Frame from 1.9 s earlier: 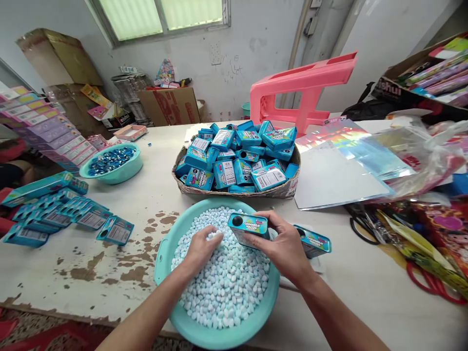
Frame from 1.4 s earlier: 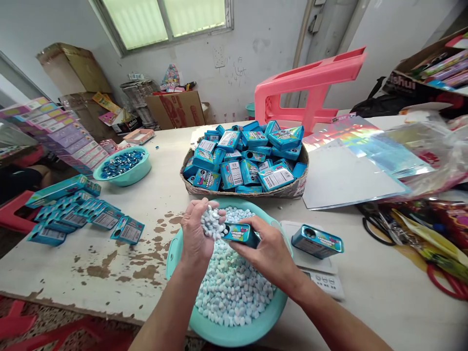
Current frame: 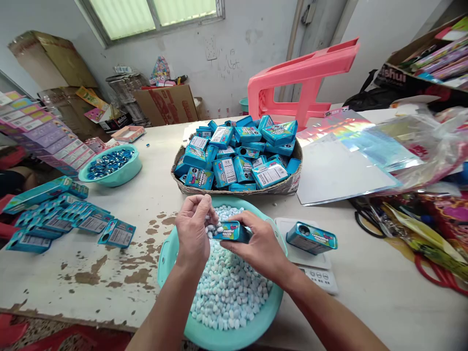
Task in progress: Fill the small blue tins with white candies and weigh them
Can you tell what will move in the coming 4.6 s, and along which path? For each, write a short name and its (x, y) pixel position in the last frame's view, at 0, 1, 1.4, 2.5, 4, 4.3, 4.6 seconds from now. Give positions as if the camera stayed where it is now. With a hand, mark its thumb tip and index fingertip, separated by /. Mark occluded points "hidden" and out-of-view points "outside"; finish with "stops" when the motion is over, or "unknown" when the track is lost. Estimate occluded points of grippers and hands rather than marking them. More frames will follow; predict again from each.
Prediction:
small blue candy tin: (230, 232) (311, 298) (328, 326) (315, 325) stops
small blue candy tin: (312, 239) (312, 239) (312, 239) (251, 238) (310, 238) (310, 238) (311, 221)
left hand: (211, 196)/(208, 204) (227, 239)/(225, 237) (232, 249)/(229, 248) (221, 223)/(230, 225) (239, 237)/(236, 229) (301, 233)/(299, 205) (306, 224)/(308, 212)
right hand: (223, 242)/(225, 225) (316, 323)/(311, 282) (329, 345)/(326, 317) (264, 240)/(253, 232) (384, 264)/(375, 258) (379, 273)/(369, 264) outside/(314, 305)

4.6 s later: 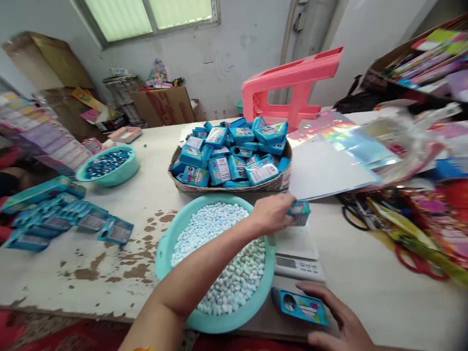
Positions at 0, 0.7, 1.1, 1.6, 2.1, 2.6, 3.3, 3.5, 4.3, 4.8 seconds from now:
small blue candy tin: (300, 306) (304, 227) (303, 228) (303, 228) (291, 227) (230, 241) (310, 232) (306, 233) (298, 233) (309, 232)
small blue candy tin: (296, 213) (109, 224) (108, 229) stops
left hand: (292, 215)/(294, 204) (140, 229)/(119, 222) (176, 227)/(173, 222) (194, 244)/(192, 233) (208, 228)/(206, 242) (199, 195)/(203, 215) (216, 252)/(212, 237) (210, 254)/(206, 241) (203, 249)/(202, 244) (198, 249)/(201, 247)
right hand: (308, 331)/(299, 288) (304, 231)/(310, 220) (363, 243)/(346, 238) (335, 236)/(327, 228) (289, 235)/(296, 222) (230, 250)/(231, 238) (313, 237)/(317, 230) (308, 236)/(313, 231) (351, 244)/(336, 237) (306, 233)/(313, 231)

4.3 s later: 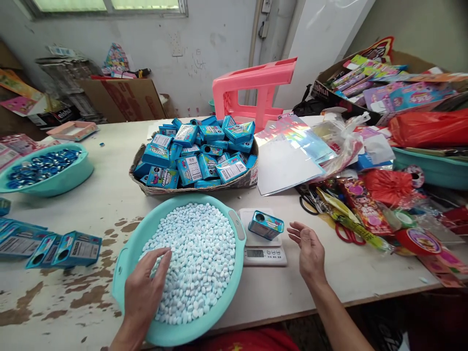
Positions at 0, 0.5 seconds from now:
right hand: (305, 230)/(295, 224) (269, 225)/(276, 222)

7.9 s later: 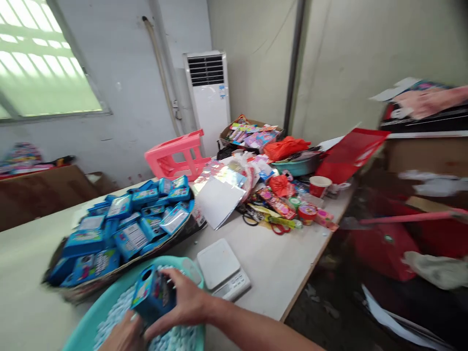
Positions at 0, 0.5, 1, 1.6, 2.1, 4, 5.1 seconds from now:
small blue candy tin: (152, 294) (197, 282) (220, 338) outside outside outside (230, 302)
left hand: (152, 319)/(148, 320) (141, 325)/(140, 323) (142, 323)/(141, 320) (142, 323)/(141, 319) (141, 325)/(140, 320) (143, 321)/(142, 318) outside
right hand: outside/(157, 273) (198, 305)/(198, 273) outside/(221, 313) (174, 324)/(174, 330) (180, 324)/(179, 331) outside (225, 303)/(229, 282)

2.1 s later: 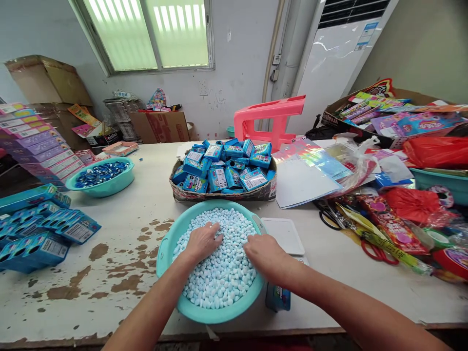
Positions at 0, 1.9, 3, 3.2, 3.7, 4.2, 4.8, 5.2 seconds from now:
small blue candy tin: (278, 297) (278, 297) (321, 274) (265, 255) (231, 240) (231, 233) (229, 233) (236, 230)
left hand: (221, 234)/(219, 231) (222, 233)/(220, 231) (193, 224)/(199, 228) unknown
right hand: (255, 254)/(250, 257) (359, 314)/(313, 317) (316, 270)/(316, 257) (264, 255)/(265, 239) (222, 247)/(228, 231) (221, 242)/(227, 227) (220, 240)/(226, 228) (230, 234)/(238, 222)

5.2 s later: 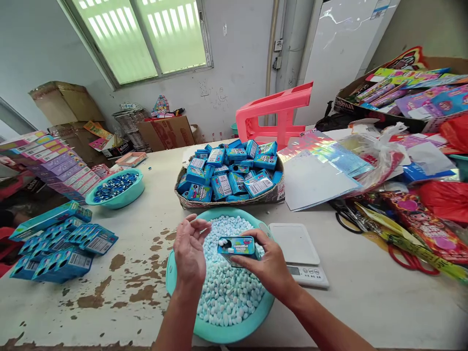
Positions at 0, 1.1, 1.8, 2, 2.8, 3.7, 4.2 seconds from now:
small blue candy tin: (237, 248) (234, 247) (236, 245) (234, 240) (234, 248) (295, 231) (295, 231)
left hand: (190, 221)/(197, 218) (209, 215)/(207, 222) (213, 210)/(211, 223) (214, 209)/(215, 220) (208, 208)/(214, 221) (229, 236)/(225, 243) (226, 230)/(223, 245)
right hand: (230, 253)/(238, 239) (228, 257)/(233, 240) (228, 254)/(234, 237) (227, 252)/(234, 238) (229, 259)/(235, 243) (329, 226)/(327, 221) (338, 239)/(335, 239)

